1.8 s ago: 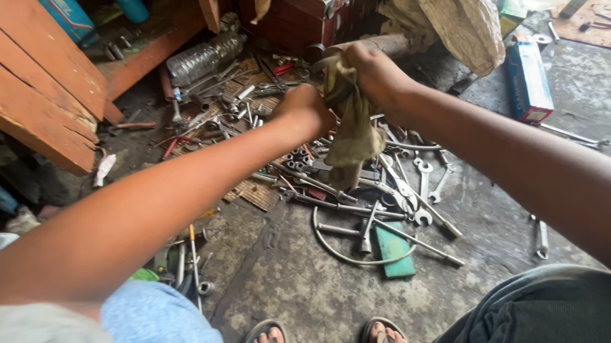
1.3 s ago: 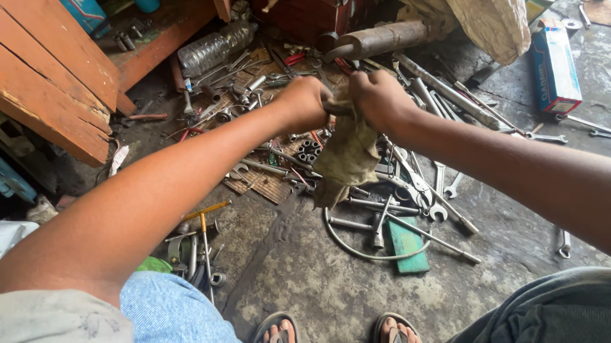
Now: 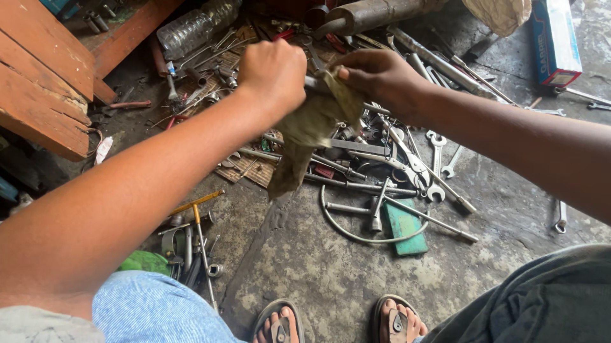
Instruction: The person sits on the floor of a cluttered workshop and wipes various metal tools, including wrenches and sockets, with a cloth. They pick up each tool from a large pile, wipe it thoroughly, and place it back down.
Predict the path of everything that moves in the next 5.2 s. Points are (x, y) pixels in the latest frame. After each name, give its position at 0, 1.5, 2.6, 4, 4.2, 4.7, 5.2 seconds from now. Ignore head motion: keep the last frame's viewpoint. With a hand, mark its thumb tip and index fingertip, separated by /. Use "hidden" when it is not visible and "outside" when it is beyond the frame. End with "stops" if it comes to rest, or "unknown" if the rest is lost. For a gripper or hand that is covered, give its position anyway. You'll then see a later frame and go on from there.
olive-green cloth rag: (313, 124) (373, 120) (330, 67) (341, 99) (326, 88) (326, 116) (334, 114)
short dark socket wrench: (313, 84) (209, 113) (261, 65) (314, 74) (302, 81) (303, 84) (313, 98)
left hand: (286, 79)/(286, 78) (184, 111)/(177, 102) (280, 56)/(260, 58) (329, 74)/(330, 86) (315, 82)/(316, 91) (317, 81)/(313, 94) (303, 101)/(306, 91)
right hand: (343, 73)/(333, 69) (423, 96)/(427, 88) (379, 33)/(362, 7) (353, 54)/(348, 59) (339, 58)/(333, 69) (337, 54)/(335, 71) (351, 66)/(330, 82)

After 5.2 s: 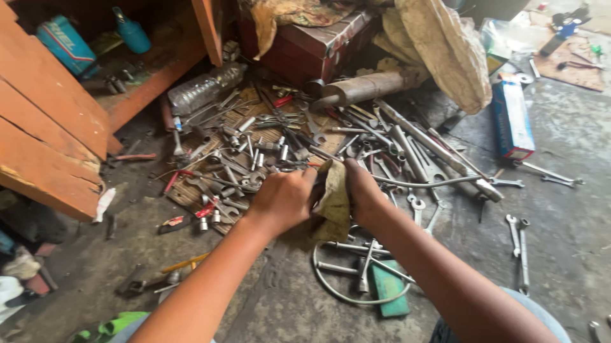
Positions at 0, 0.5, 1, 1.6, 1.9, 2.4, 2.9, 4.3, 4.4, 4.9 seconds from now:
olive-green cloth rag: (333, 198) (344, 151) (358, 199) (332, 174) (343, 156) (350, 183) (353, 154) (351, 180) stops
short dark socket wrench: (317, 189) (328, 183) (324, 170) (321, 155) (317, 162) (327, 195) (332, 196) (341, 184) (342, 186) (332, 191)
left hand: (308, 191)/(311, 182) (337, 183)/(331, 183) (330, 175)/(320, 171) (315, 161)/(325, 172) (315, 158)/(323, 176) (335, 171)/(337, 195) (333, 169)/(342, 196) (352, 178)/(349, 188) (352, 183)/(343, 189) (336, 189)/(324, 187)
right hand: (349, 159)/(330, 170) (364, 143)/(351, 157) (358, 151)/(340, 161) (347, 159)/(338, 151) (349, 156)/(349, 132) (367, 142)/(348, 151) (372, 150)/(352, 140) (356, 135)/(347, 144) (359, 132)/(348, 144) (384, 124)/(365, 129)

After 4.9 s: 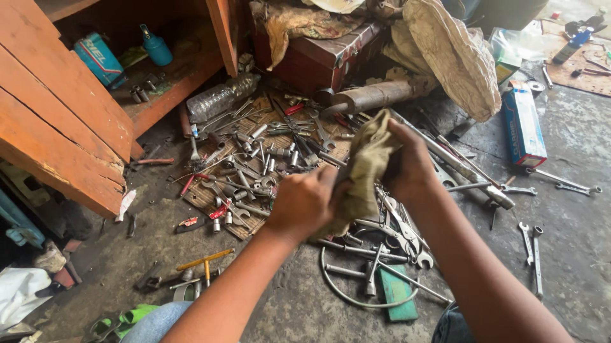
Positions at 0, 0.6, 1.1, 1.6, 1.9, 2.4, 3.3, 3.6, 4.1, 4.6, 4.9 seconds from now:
olive-green cloth rag: (363, 176) (354, 152) (325, 165) (329, 170) (352, 151) (344, 191) (363, 159) (369, 152) (369, 158) (367, 168) (383, 162)
short dark socket wrench: (339, 183) (311, 156) (306, 172) (313, 162) (318, 144) (325, 161) (318, 142) (319, 147) (323, 151) (337, 155) (352, 162)
left hand: (343, 181)/(331, 180) (307, 171)/(301, 163) (311, 179)/(300, 178) (320, 180)/(309, 170) (315, 163)/(316, 154) (322, 178)/(323, 168) (317, 140)/(324, 158) (315, 137)/(329, 167) (319, 145)/(321, 181) (338, 163)/(329, 175) (347, 173)/(334, 168)
right hand: (390, 121)/(373, 126) (350, 156)/(344, 141) (325, 199)/(330, 190) (343, 169)/(337, 173) (354, 161)/(343, 166) (351, 169)/(343, 171) (407, 142)/(383, 145) (412, 138)/(388, 145) (390, 166)/(378, 160) (407, 144)/(386, 152) (403, 140)/(387, 144)

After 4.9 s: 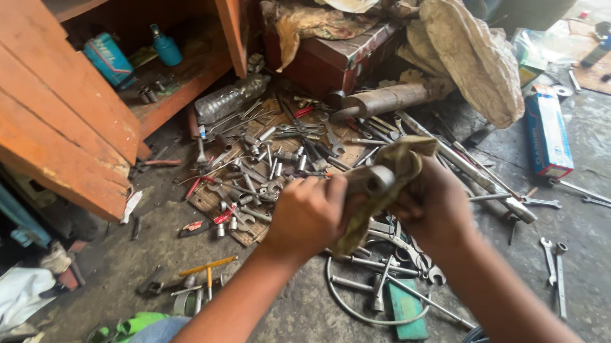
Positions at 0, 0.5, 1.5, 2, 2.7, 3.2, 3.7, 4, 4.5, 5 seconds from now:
olive-green cloth rag: (391, 181) (390, 162) (361, 177) (329, 225) (328, 228) (340, 220) (419, 178) (480, 193) (520, 181) (561, 204)
short dark socket wrench: (358, 183) (320, 170) (193, 252) (157, 275) stops
left hand: (353, 192)/(339, 185) (320, 161)/(326, 186) (192, 246)/(181, 241) (332, 225)/(337, 199) (326, 203)/(322, 198) (350, 178)/(355, 177) (444, 235)/(441, 222) (512, 179)/(497, 171) (384, 216)/(382, 207) (357, 265)/(363, 257)
right hand: (414, 158)/(397, 162) (436, 148)/(418, 142) (400, 146)/(387, 150) (353, 196)/(338, 167) (394, 158)/(397, 155) (350, 187)/(336, 197) (428, 154)/(401, 150) (472, 137)/(444, 129) (525, 143)/(520, 133) (561, 158)/(574, 145)

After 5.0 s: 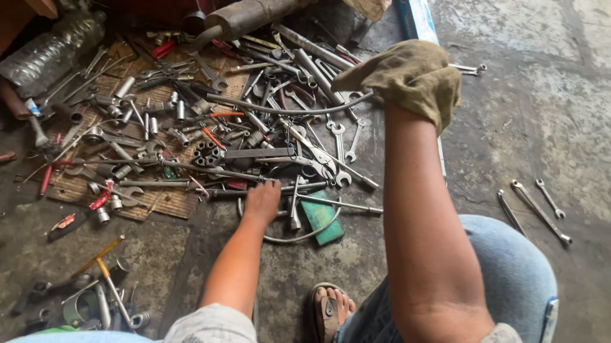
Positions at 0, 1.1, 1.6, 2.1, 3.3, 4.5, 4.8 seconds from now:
olive-green cloth rag: (409, 78) (309, 159) (317, 144) (310, 162) (299, 141) (315, 100) (318, 99)
long steel socket bar: hidden (285, 108) (315, 86) (275, 96) (249, 99) (254, 62) (273, 75)
left hand: (272, 199)/(275, 190) (301, 89)/(284, 84) (322, 63)/(330, 85) (258, 30)/(273, 59) (169, 77)/(182, 82) (180, 48)/(206, 47) (205, 67)/(226, 65)
right hand: (398, 26)/(410, 8) (333, 80)/(351, 53) (293, 124)/(300, 96) (298, 141)/(302, 120) (267, 121)/(280, 107) (271, 72)/(289, 70) (290, 78)/(299, 73)

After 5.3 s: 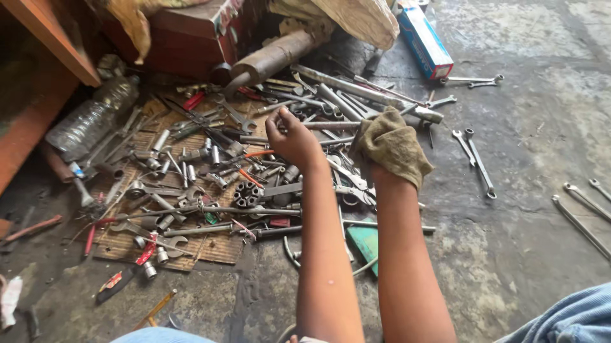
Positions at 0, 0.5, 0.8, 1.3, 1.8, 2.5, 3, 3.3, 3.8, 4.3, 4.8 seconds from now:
olive-green cloth rag: (391, 145) (401, 125) (388, 118) (369, 71) (387, 99) (373, 146) (379, 124) (334, 123) (380, 109) (327, 125) (342, 130)
long steel socket bar: (332, 125) (333, 94) (315, 90) (298, 44) (311, 89) (310, 150) (320, 127) (334, 111) (333, 112) (317, 106) (311, 111)
left hand: (279, 108)/(282, 107) (278, 76)/(288, 72) (252, 74)/(264, 72) (258, 39)/(248, 62) (281, 81)/(264, 80) (283, 159)/(269, 155) (305, 137)/(283, 143) (304, 134)/(297, 138) (315, 123)/(293, 135) (313, 118)/(303, 124) (298, 119)/(281, 125)
right hand: (361, 121)/(372, 118) (373, 107)/(378, 97) (362, 110)/(366, 99) (340, 64)/(347, 57) (356, 129)/(362, 132) (351, 166)/(356, 166) (355, 138)/(357, 134) (317, 145)/(316, 135) (368, 108)/(364, 107) (334, 113)/(321, 97) (356, 127)/(355, 112)

